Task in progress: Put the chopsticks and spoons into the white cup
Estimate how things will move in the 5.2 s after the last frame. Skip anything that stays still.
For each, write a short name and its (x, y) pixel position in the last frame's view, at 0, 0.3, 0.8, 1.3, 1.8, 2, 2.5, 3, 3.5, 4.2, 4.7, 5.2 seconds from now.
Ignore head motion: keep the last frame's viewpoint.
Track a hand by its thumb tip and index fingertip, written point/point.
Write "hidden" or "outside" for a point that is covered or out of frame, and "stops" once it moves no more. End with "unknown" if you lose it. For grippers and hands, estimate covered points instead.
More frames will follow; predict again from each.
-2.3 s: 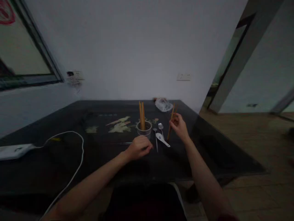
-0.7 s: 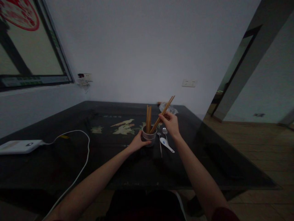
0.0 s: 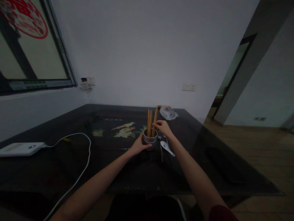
slim metal spoon: (161, 148) (161, 148) (161, 148) (161, 148) (161, 148) (161, 148) (161, 148) (161, 148) (161, 148) (161, 141) stops
left hand: (152, 146)/(148, 133) (152, 145)/(148, 133) (152, 146)/(148, 133) (152, 146)/(148, 133) (152, 145)/(148, 133) (152, 146)/(148, 133) (152, 145)/(148, 133) (151, 145)/(148, 132) (148, 138)/(151, 132) (162, 151)/(160, 151) unknown
right hand: (152, 124)/(154, 127) (152, 125)/(155, 128) (152, 125)/(152, 126) (153, 123)/(153, 125) (153, 123)/(153, 125) (152, 123)/(153, 125) (165, 130)/(164, 132) (170, 133)/(169, 137) (169, 136)/(168, 139) stops

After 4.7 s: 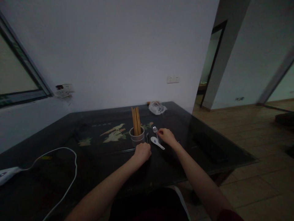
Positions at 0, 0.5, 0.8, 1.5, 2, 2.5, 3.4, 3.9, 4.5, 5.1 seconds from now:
slim metal spoon: (151, 138) (151, 138) (152, 138) (154, 133) (152, 133) (139, 125) (132, 125) stops
right hand: (157, 133)/(157, 135) (157, 133)/(157, 135) (154, 133)/(155, 136) (153, 131)/(154, 132) (151, 134)/(153, 135) (155, 128)/(153, 130) (150, 132)/(150, 133) (150, 133)/(150, 134) (141, 144)/(138, 128) (139, 145)/(137, 131)

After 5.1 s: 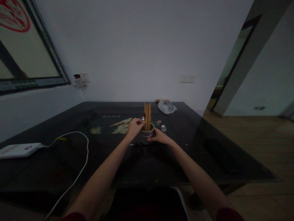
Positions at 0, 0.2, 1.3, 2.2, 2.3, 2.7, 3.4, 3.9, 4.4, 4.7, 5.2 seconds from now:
round metal spoon: (164, 129) (164, 129) (164, 129) (165, 131) (165, 131) (166, 126) (165, 115) (151, 117) (153, 120) (151, 120) (151, 123)
left hand: (144, 122)/(143, 125) (143, 122)/(142, 124) (136, 119)/(134, 126) (135, 122)/(137, 125) (136, 123)/(137, 125) (134, 123)/(137, 124) (134, 121)/(140, 123) (147, 141)/(146, 126) stops
right hand: (148, 141)/(146, 127) (148, 141)/(146, 127) (164, 128)/(163, 129) (165, 133)/(167, 134) (166, 133)/(167, 133) (167, 127)/(168, 129) (167, 115)/(169, 116) (153, 116)/(155, 118) (153, 119)/(155, 122) (152, 121)/(154, 123) (151, 124)/(153, 125)

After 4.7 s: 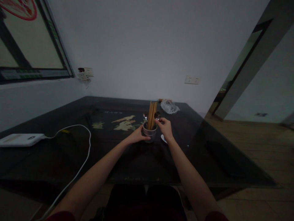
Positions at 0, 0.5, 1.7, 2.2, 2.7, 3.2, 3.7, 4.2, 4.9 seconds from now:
white ceramic spoon: (164, 139) (164, 139) (164, 139) (164, 139) (169, 141) (169, 141) (162, 134) (156, 133) (147, 113)
left hand: (149, 139)/(148, 125) (150, 139)/(148, 126) (151, 139)/(149, 125) (143, 144)/(140, 140) (153, 154)/(149, 154) (158, 150)/(154, 152) (159, 139)/(156, 144) (154, 132)/(153, 136) (145, 111)/(143, 117)
right hand: (156, 120)/(157, 122) (155, 123)/(156, 124) (166, 117)/(165, 117) (173, 130)/(171, 130) (166, 142)/(172, 146) (168, 142)/(171, 144) (160, 135)/(162, 138) (155, 135)/(157, 137) (160, 129)/(159, 134)

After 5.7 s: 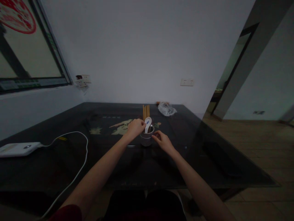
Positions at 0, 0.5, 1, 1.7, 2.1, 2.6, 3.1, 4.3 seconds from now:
white cup: (147, 137) (147, 137) (147, 137) (147, 136) (147, 135) (154, 134) (172, 131) (175, 133)
slim metal spoon: (142, 122) (142, 122) (142, 122) (142, 122) (143, 121) (148, 121) (167, 116) (170, 119)
round metal spoon: (151, 122) (151, 122) (151, 122) (151, 122) (153, 122) (159, 121) (178, 118) (182, 121)
white ceramic spoon: (147, 125) (148, 129) (148, 129) (148, 129) (148, 129) (154, 127) (173, 124) (177, 126)
left hand: (146, 124)/(145, 126) (146, 126)/(143, 128) (140, 123)/(140, 123) (144, 140)/(146, 132) (146, 142)/(146, 132) (154, 141)/(151, 128) (170, 139)/(166, 124) (173, 140)/(171, 127)
right hand: (152, 136)/(153, 135) (148, 142)/(151, 134) (148, 142)/(151, 134) (147, 143)/(149, 133) (146, 144)/(149, 133) (152, 140)/(155, 132) (169, 136)/(172, 128) (174, 139)/(175, 129)

